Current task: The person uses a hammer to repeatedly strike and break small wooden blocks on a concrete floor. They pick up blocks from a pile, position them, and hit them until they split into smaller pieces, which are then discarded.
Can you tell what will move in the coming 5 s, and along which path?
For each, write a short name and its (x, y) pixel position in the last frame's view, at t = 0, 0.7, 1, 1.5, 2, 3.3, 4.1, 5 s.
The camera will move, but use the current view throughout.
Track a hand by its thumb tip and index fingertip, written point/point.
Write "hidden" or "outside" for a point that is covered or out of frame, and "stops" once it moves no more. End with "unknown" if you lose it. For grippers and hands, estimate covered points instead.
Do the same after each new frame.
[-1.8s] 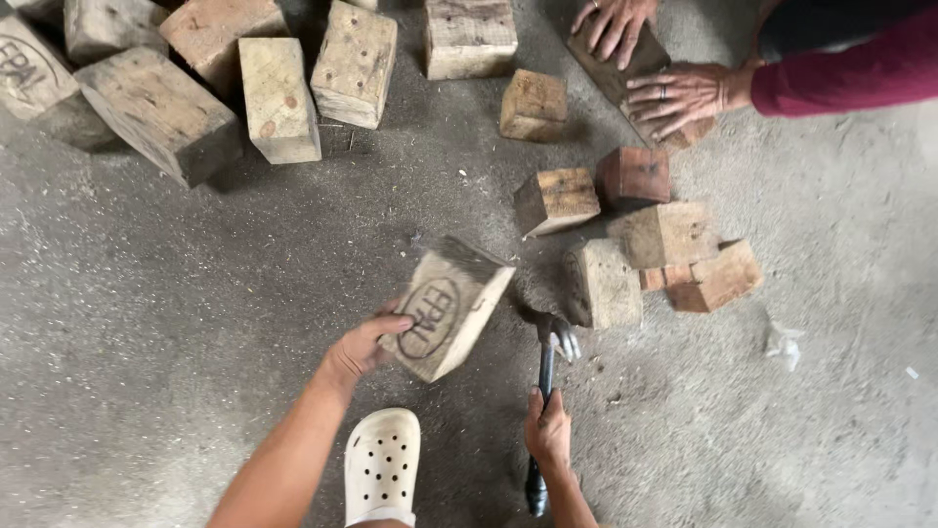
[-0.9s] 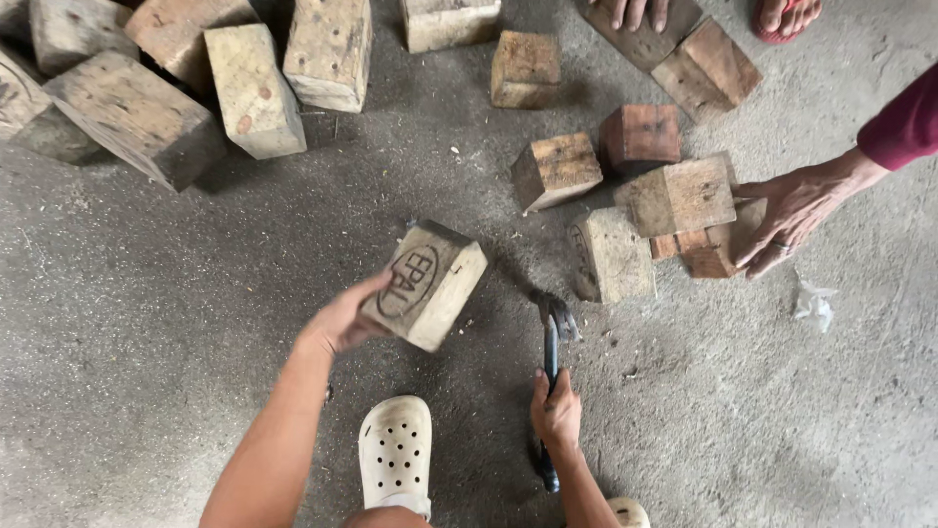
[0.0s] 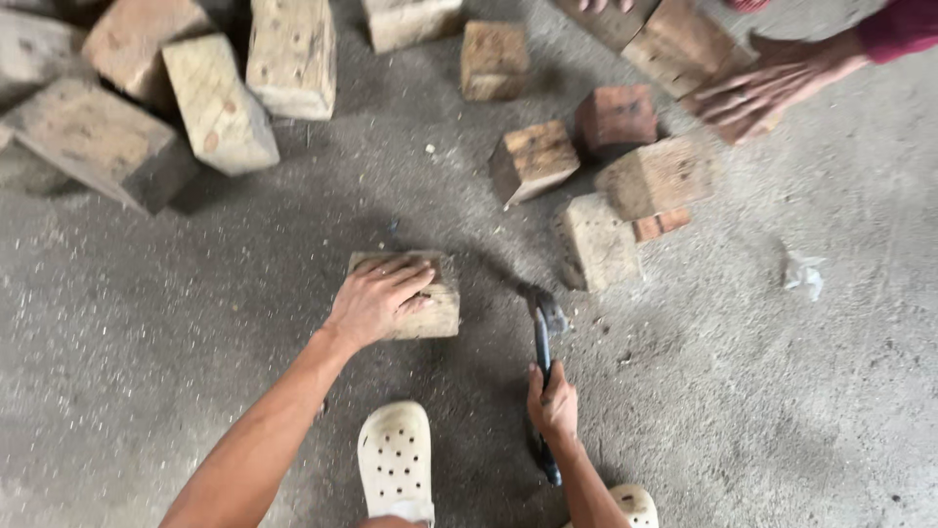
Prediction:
claw hammer with black handle: (544, 367) (549, 362) (543, 360) (562, 339) (559, 344) (556, 356) (559, 184) (531, 203)
pale wooden block with EPAL stamp: (407, 295) (404, 266) (404, 266) (524, 214) (492, 219) stops
yellowish wooden block with knots: (221, 104) (221, 104) (221, 104) (221, 104) (201, 117) (436, 297) (450, 305) (457, 303)
left hand: (428, 301)/(429, 272) (103, 338)/(114, 342) (353, 348)/(306, 267) (477, 249)/(476, 170) (260, 155)/(173, 130) (415, 351)/(391, 265) (421, 352)/(407, 280) (432, 354)/(415, 279)
right hand: (535, 366)/(544, 376) (540, 362)/(545, 374) (534, 365)/(538, 378) (550, 360)/(556, 368) (551, 355)/(561, 362) (550, 363)/(545, 372) (541, 262)/(531, 272) (523, 250)/(540, 275)

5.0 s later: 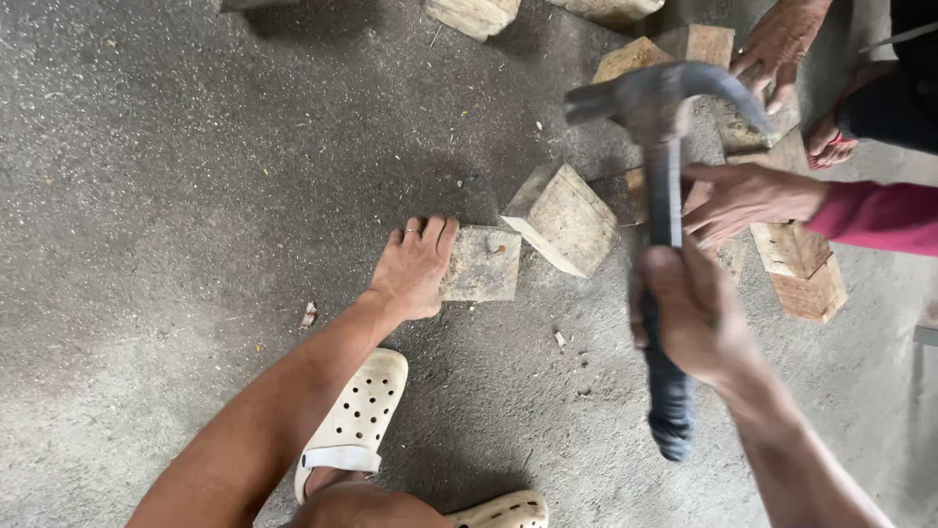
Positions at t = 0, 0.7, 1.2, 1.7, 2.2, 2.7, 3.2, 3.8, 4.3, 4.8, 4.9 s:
claw hammer with black handle: (664, 235) (545, 336) (553, 327) (547, 358) (486, 357) (471, 331) (529, 334) (485, 337) (454, 335) (502, 352) (502, 354)
yellowish wooden block with knots: (476, 264) (467, 267) (462, 262) (414, 276) (440, 231) (441, 218) (452, 234) (449, 233) (445, 238) (423, 225) (423, 226)
left hand: (423, 296)/(448, 219) (409, 294)/(443, 219) (403, 285)/(439, 213) (386, 286)/(411, 198) (416, 316)/(460, 183) (460, 212)/(415, 169) (467, 228)/(419, 157) (468, 230)/(424, 158) (465, 235)/(425, 159) (423, 229)/(382, 147) (405, 234)/(420, 166)
right hand: (635, 270)/(622, 295) (550, 357)/(549, 359) (548, 342)/(545, 352) (543, 371)/(536, 384) (482, 369)/(480, 381) (464, 352)/(462, 361) (507, 359)/(507, 357) (477, 347)/(475, 344) (455, 341)/(454, 346) (495, 353)/(492, 360) (496, 354)/(494, 363)

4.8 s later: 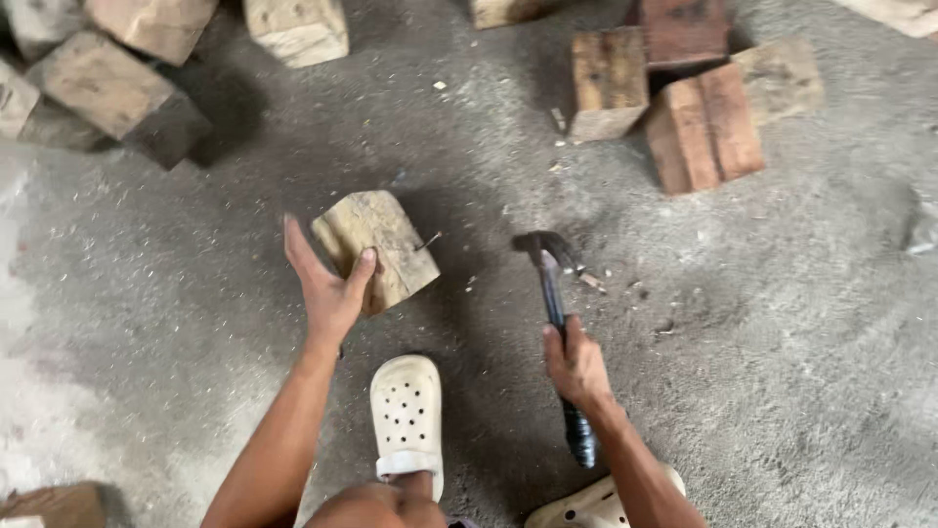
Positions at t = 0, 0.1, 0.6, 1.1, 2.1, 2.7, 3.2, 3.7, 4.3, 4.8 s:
claw hammer with black handle: (558, 326) (562, 327) (563, 328) (565, 324) (537, 221) (597, 227) (540, 198) (558, 250) (582, 309) (549, 321)
yellowish wooden block with knots: (375, 249) (379, 249) (410, 245) (432, 167) (463, 193) (473, 196) (473, 196) (462, 199) (429, 258) (405, 242)
left hand: (375, 253)/(304, 209) (373, 262)/(337, 206) (370, 257)/(421, 188) (428, 256)/(417, 206) (440, 241)/(413, 159) (450, 244)/(424, 161) (455, 247)/(424, 165) (448, 252)/(414, 167) (399, 245)/(387, 187) (412, 320)/(408, 198)
right hand: (546, 329)/(552, 337) (551, 330)/(560, 340) (554, 328)/(562, 337) (556, 332)/(562, 339) (519, 259)/(530, 263) (510, 251)/(519, 250) (514, 253)/(509, 249) (585, 257)/(570, 192) (574, 305)/(574, 321) (544, 324)/(540, 340)

